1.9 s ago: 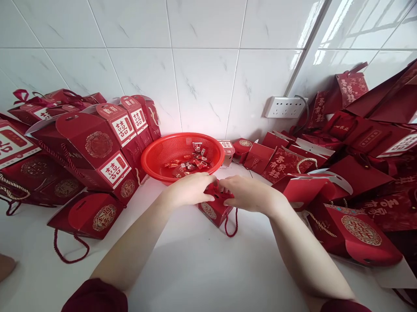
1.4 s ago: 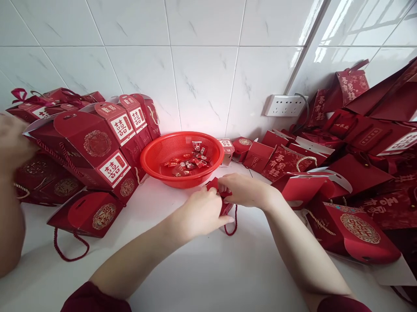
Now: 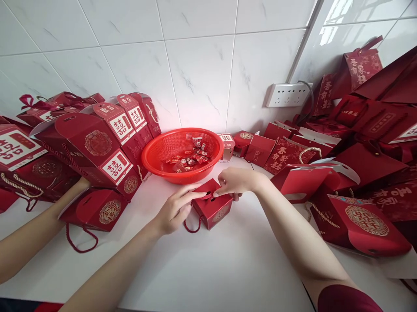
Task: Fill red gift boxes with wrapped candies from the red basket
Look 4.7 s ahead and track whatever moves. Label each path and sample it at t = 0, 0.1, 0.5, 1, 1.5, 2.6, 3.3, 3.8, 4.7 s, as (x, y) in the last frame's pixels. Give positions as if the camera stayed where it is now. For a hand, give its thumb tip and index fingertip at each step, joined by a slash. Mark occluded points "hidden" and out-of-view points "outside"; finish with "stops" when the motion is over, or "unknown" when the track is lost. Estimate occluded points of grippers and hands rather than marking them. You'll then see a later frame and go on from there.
red gift box with gold round emblem: (212, 205) (212, 205) (210, 212) (207, 213) (198, 212) (70, 200) (60, 205) (68, 203) (70, 200)
left hand: (195, 208)/(207, 195) (201, 215)/(208, 195) (204, 225)/(208, 203) (205, 228)/(204, 201) (192, 232)/(199, 191) (78, 201)/(32, 189) (81, 210)/outside (92, 216)/(47, 213) (95, 213)/(55, 213)
right hand: (215, 197)/(229, 194) (214, 197)/(229, 194) (211, 199)/(207, 197) (212, 198)/(211, 203) (216, 162)/(219, 166) (229, 170)/(233, 176) stops

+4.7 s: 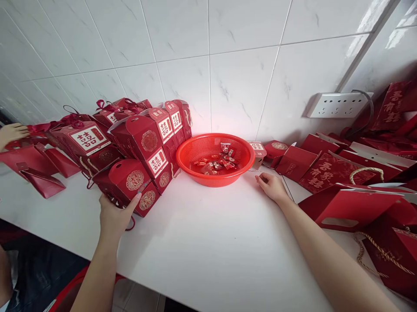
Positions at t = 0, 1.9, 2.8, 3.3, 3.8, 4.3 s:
red gift box with white double-happiness label: (257, 153) (257, 153) (257, 153) (254, 152) (270, 163) (261, 200)
left hand: (140, 195)/(113, 189) (239, 218)/(247, 205) (240, 218)/(247, 205) (239, 222)/(245, 208) (239, 223)/(245, 208) (241, 191)/(255, 190)
right hand: (256, 177)/(260, 184) (393, 170)/(376, 164) (258, 150)/(263, 155) (253, 162)/(258, 165) (284, 137)/(285, 144) (274, 175)/(277, 185)

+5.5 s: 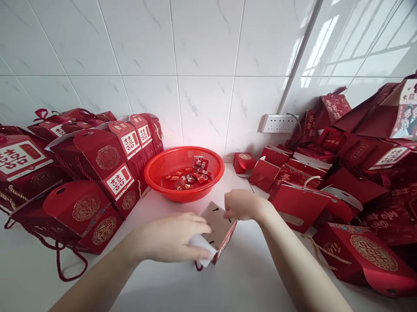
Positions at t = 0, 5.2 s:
red gift box with white double-happiness label: (216, 232) (234, 265)
right hand: (228, 215)/(237, 218) (204, 160)/(205, 164)

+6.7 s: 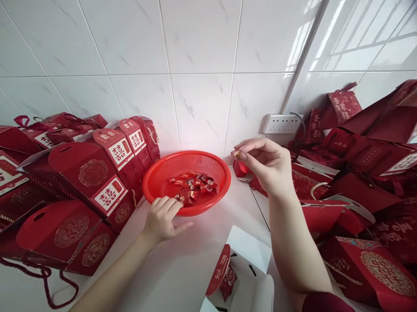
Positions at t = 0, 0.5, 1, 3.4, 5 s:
red gift bag with oval handle slot: (319, 217) (319, 217) (319, 217) (319, 217) (302, 221)
tiny wrapper scrap: (236, 153) (229, 217) (228, 224) hidden hidden
left hand: (190, 218)/(183, 209) (226, 221)/(232, 217) (216, 228)/(224, 231) unknown
right hand: (240, 156)/(241, 154) (251, 224)/(237, 234) (243, 233)/(236, 242) (283, 258)/(269, 247) (292, 186)/(290, 187)

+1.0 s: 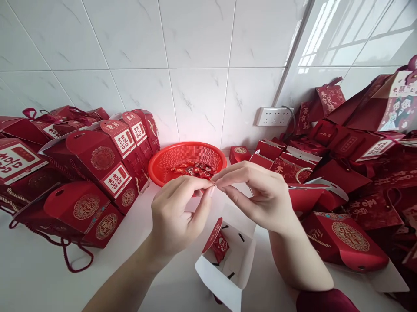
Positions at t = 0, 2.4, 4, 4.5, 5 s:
red gift box with gold round emblem: (70, 211) (70, 211) hidden hidden (91, 203)
red gift bag with oval handle slot: (305, 198) (305, 198) (284, 200) (284, 193) (267, 183)
right hand: (225, 189)/(218, 190) (256, 209)/(246, 203) (277, 171)/(276, 172) (282, 170)/(282, 174) (274, 158)/(274, 167)

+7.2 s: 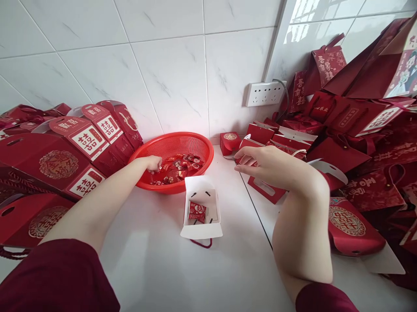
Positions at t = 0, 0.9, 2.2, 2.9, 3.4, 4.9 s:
red gift box with white double-happiness label: (201, 210) (201, 210) (191, 238) (196, 216) stops
small bunch of red wrapped candies: (156, 167) (183, 169) (179, 210) (196, 223) (196, 223) hidden
left hand: (163, 171)/(161, 169) (191, 173)/(189, 159) (166, 224)/(152, 239) (175, 170)/(174, 166) (175, 175)/(172, 159) (184, 185)/(191, 167)
right hand: (239, 167)/(237, 164) (200, 175)/(198, 173) (217, 201)/(225, 209) (222, 194)/(218, 186) (228, 185)/(224, 175) (201, 185)/(203, 186)

